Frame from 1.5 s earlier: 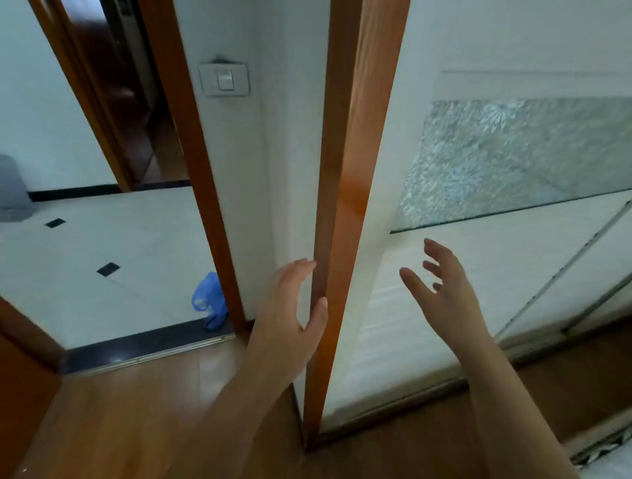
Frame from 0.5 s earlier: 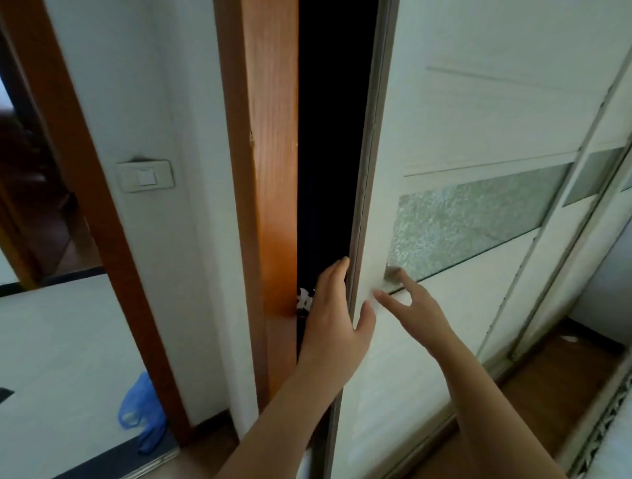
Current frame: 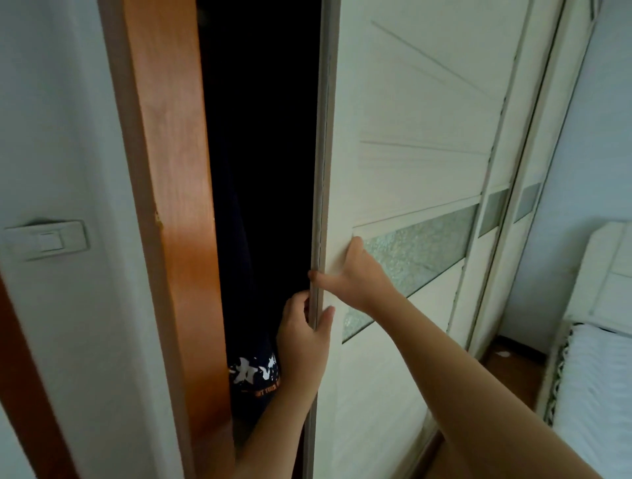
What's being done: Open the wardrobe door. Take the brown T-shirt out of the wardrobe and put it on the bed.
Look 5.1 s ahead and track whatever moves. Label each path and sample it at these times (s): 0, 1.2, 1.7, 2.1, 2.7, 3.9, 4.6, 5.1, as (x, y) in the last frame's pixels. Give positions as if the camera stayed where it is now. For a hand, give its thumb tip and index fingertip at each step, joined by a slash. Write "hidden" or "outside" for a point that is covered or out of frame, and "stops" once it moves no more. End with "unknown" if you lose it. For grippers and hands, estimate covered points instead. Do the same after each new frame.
white sliding wardrobe door: (405, 252) (473, 214) (485, 209) (486, 214) (498, 159) stops
brown T-shirt on a blue hanger: hidden (402, 208) (402, 208) (402, 208) (402, 208) (395, 188) (454, 276) (510, 369)
left hand: (331, 308)/(316, 292) (447, 246)/(433, 244) (462, 238)/(450, 237) (461, 239)/(450, 233) (414, 168)/(409, 154) (395, 167)/(379, 153) (446, 211)/(441, 201) (449, 276)/(447, 260)
right hand: (307, 273)/(341, 251) (429, 226)/(444, 220) (447, 219)/(459, 214) (447, 219)/(461, 217) (434, 166)/(437, 156) (423, 105)/(413, 116) (524, 217)/(515, 218) outside/(623, 316)

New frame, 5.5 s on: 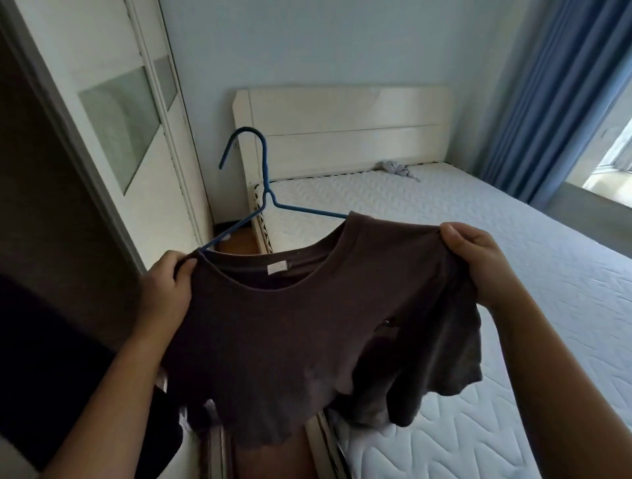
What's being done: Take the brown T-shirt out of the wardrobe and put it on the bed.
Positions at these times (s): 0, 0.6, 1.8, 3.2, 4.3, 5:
brown T-shirt on a blue hanger: (301, 331) (343, 394) outside outside outside outside
left hand: (193, 259)/(193, 263) (272, 304)/(265, 305) outside outside outside (631, 262)/(629, 267)
right hand: (438, 225)/(425, 243) (505, 325)/(508, 337) outside outside outside outside

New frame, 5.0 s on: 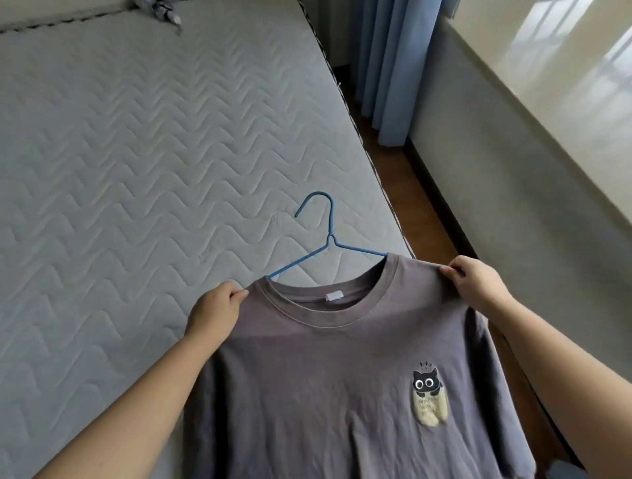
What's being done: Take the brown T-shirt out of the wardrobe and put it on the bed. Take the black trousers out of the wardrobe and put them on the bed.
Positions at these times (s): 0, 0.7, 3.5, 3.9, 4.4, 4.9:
brown T-shirt on a blue hanger: (346, 395) (341, 376) hidden hidden hidden hidden
left hand: (242, 289)/(236, 299) (264, 289)/(256, 292) unknown
right hand: (443, 265)/(448, 274) (422, 280)/(431, 276) outside unknown

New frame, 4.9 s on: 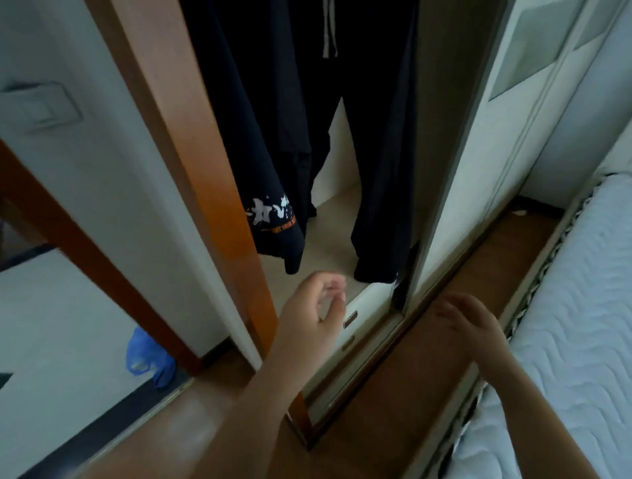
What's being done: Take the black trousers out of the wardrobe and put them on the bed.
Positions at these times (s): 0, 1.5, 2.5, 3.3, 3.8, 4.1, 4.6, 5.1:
black drawstring trousers on a purple hanger: (365, 99) (365, 10) outside (420, 69) (459, 125) (492, 158) (496, 269) outside
left hand: (345, 291)/(351, 275) outside outside (360, 19)/(340, 13) (426, 106)/(412, 109) (470, 145)/(453, 149) (512, 247)/(491, 246) (546, 444)/(530, 425)
right hand: (439, 301)/(435, 294) outside outside (528, 6)/(527, 20) (571, 145)/(573, 145) (603, 215)/(605, 211) outside outside

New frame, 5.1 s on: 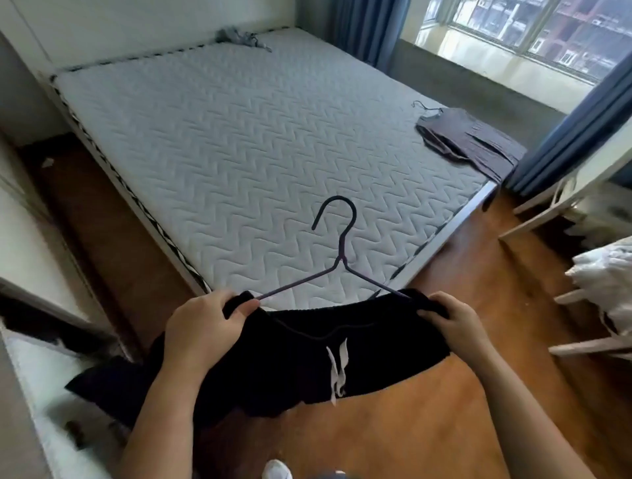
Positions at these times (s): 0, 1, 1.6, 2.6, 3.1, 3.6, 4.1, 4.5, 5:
black drawstring trousers on a purple hanger: (296, 365) (592, 416) (541, 288) (447, 203) (412, 193) (386, 210) (391, 216) (387, 211) (366, 203)
left hand: (257, 292)/(243, 294) outside (612, 176)/(602, 184) (510, 110)/(509, 112) (418, 77)/(408, 83) (363, 130)/(356, 136) (360, 142)/(352, 146) (356, 146)/(351, 151) (337, 137)/(333, 142)
right hand: (417, 313)/(420, 311) outside outside (531, 91)/(533, 92) (455, 73)/(458, 76) (404, 119)/(404, 122) (402, 128)/(402, 129) (409, 121)/(406, 123) (390, 115)/(387, 116)

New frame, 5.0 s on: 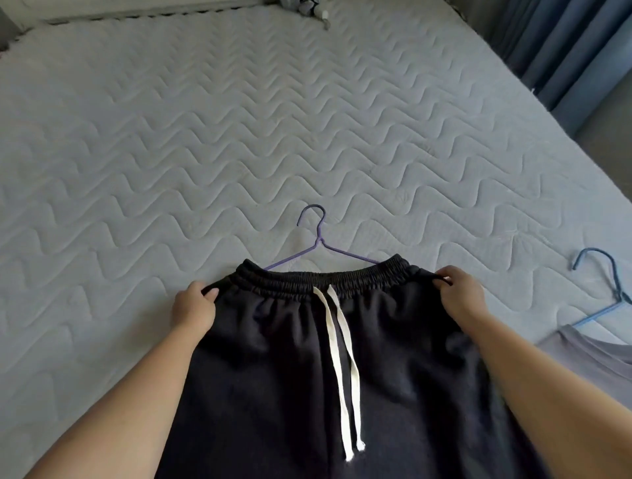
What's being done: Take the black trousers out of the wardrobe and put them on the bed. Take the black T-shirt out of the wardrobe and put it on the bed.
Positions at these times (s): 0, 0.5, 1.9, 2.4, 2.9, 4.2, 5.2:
black drawstring trousers on a purple hanger: (336, 390) (328, 410) outside outside outside hidden hidden
left hand: (210, 288)/(203, 291) (202, 326)/(185, 314) unknown
right hand: (438, 280)/(432, 276) (434, 323)/(450, 302) unknown

